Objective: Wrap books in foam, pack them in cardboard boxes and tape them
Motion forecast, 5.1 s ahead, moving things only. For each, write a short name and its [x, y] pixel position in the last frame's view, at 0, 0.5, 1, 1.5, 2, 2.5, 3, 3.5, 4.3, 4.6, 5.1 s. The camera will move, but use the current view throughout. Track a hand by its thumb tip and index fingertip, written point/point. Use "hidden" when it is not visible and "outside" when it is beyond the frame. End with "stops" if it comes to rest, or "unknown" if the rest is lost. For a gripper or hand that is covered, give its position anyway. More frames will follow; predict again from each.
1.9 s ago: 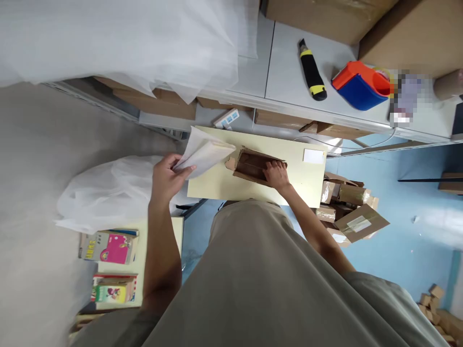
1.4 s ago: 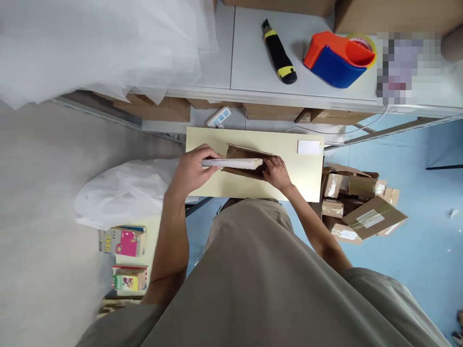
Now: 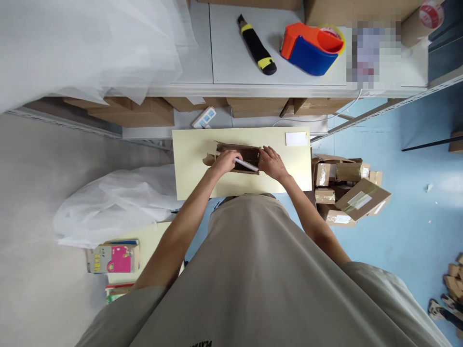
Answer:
book wrapped in white foam: [245, 164] [244, 162] [243, 165] [241, 166] [221, 169] [221, 169] [221, 169] [221, 169] hidden hidden hidden
small brown cardboard box with white label: [239, 159] [241, 160] [241, 164] [240, 167] [238, 173] [239, 174] [240, 174] [238, 174] [240, 172] [244, 170] [250, 166]
left hand: [233, 162]/[243, 161] [235, 161]/[247, 157] [232, 166]/[246, 157] [232, 168]/[244, 159] [230, 173]/[240, 163] [237, 173]/[243, 163] [239, 175]/[242, 165] [218, 183]/[212, 175] [218, 178]/[217, 174] [222, 174]/[223, 171] [230, 166]/[232, 163]
right hand: [262, 165]/[259, 149] [264, 164]/[259, 148] [265, 164]/[259, 152] [263, 160]/[257, 155] [258, 161]/[253, 160] [256, 164]/[252, 162] [257, 162]/[253, 156] [250, 168]/[247, 168] [254, 170]/[252, 166] [258, 166]/[256, 163] [268, 166]/[267, 162]

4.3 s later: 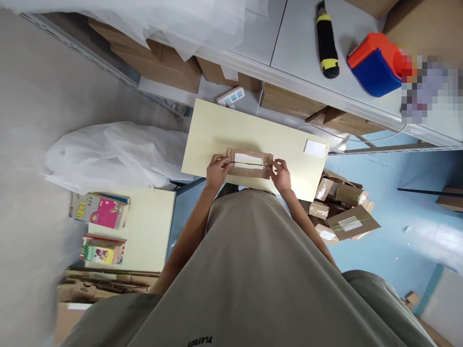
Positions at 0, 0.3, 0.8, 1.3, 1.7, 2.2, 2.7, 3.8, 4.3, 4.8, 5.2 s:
small brown cardboard box with white label: [250, 164] [255, 163] [262, 161] [272, 162] stops
orange and blue tape dispenser: [378, 65] [378, 65] [378, 65] [378, 65] [376, 67] [355, 93] [272, 154] [252, 179] [246, 184] [268, 169] [265, 159]
left hand: [231, 163]/[231, 159] [236, 161]/[237, 159] [247, 156]/[249, 153] [267, 143]/[268, 140] [357, 90]/[360, 84] [304, 137]/[308, 135] [272, 169]/[266, 167] [224, 168]/[227, 169] [235, 169]/[235, 171] [240, 150]/[236, 154] [247, 151]/[247, 154]
right hand: [269, 167]/[267, 163] [274, 165]/[272, 161] [283, 167]/[283, 163] [303, 151]/[303, 145] [369, 76]/[384, 58] [347, 111]/[351, 103] [271, 167]/[275, 162] [245, 192]/[252, 180] [237, 186]/[253, 193] [256, 171]/[278, 182] [253, 161]/[273, 169]

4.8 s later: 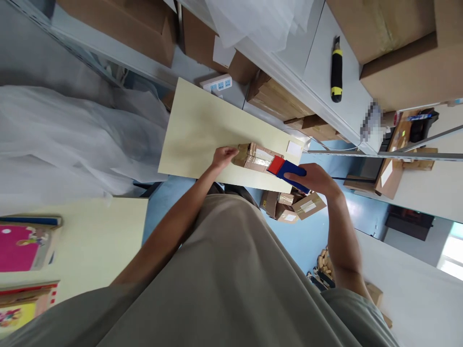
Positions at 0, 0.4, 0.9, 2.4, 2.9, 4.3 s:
orange and blue tape dispenser: [287, 172] [286, 163] [294, 165] [294, 171] [300, 174] [296, 164]
left hand: [242, 150]/[237, 153] [245, 150]/[243, 152] [251, 149]/[248, 150] [257, 155]/[253, 157] [261, 156]/[256, 157] [260, 159]/[255, 160]
right hand: [282, 175]/[298, 183] [279, 165]/[297, 173] [286, 166]/[303, 174] [297, 174]/[299, 173] [300, 177]/[303, 175] [302, 164]/[291, 168]

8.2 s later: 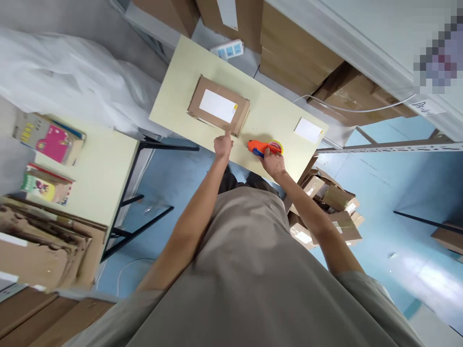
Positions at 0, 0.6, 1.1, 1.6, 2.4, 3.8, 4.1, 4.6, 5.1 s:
small brown cardboard box with white label: hidden hidden [234, 112] [235, 113] [236, 117] [244, 125] [242, 124] [235, 120] [236, 126]
orange and blue tape dispenser: [265, 148] [254, 157] [251, 157] [274, 165] [260, 140] [278, 149] [262, 154] [251, 155] [281, 163]
right hand: [258, 155]/[266, 148] [249, 166]/[255, 158] [248, 165]/[251, 159] [268, 172]/[274, 165] [263, 146]/[257, 139] [277, 157]/[277, 151] [263, 160]/[262, 154] [245, 163]/[241, 159] [277, 168]/[279, 162]

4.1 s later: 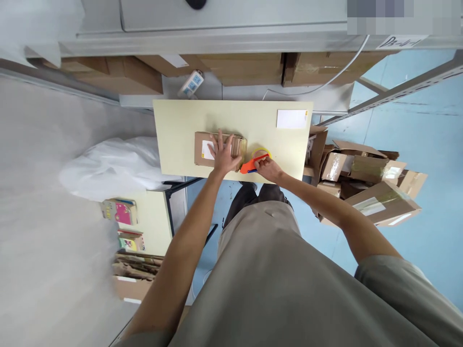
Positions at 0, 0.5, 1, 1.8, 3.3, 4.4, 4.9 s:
small brown cardboard box with white label: [218, 149] [211, 149] [215, 153] [209, 157] [208, 159] [193, 166] [193, 166]
orange and blue tape dispenser: [255, 162] [245, 167] [276, 163] [250, 162] [248, 161] outside outside
left hand: [239, 159]/[234, 136] [236, 167]/[240, 154] [238, 168]/[241, 156] [236, 165]/[213, 154] [231, 171]/[212, 163] [220, 30]/outside [213, 147]/[215, 134]
right hand: [258, 167]/[256, 161] [243, 177]/[239, 173] [275, 169]/[275, 162] [252, 168]/[249, 163] [241, 168]/[246, 166] outside [238, 87]/[236, 71]

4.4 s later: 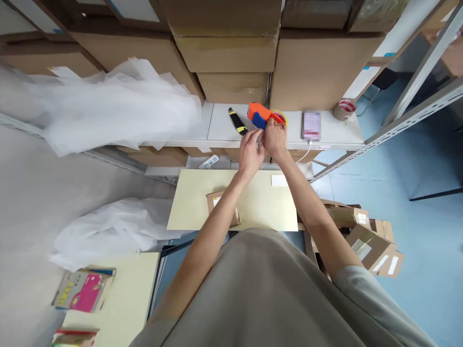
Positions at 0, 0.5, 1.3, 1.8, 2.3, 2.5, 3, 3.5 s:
small brown cardboard box with white label: [222, 207] [222, 207] [224, 206] [223, 207] [217, 203] [219, 200] [212, 194] [198, 194]
left hand: [259, 143]/[264, 130] [234, 195]/[236, 187] [233, 222]/[232, 213] [215, 229]/[212, 217] [213, 210]/[216, 210] [217, 201]/[215, 206] [211, 192]/[209, 203] [188, 193]/[188, 192]
right hand: [260, 125]/[264, 122] [257, 161]/[255, 154] [241, 227]/[240, 223] [237, 225]/[241, 214] [230, 205]/[233, 207] [226, 199]/[236, 201] [228, 190]/[232, 202] [220, 191]/[227, 200]

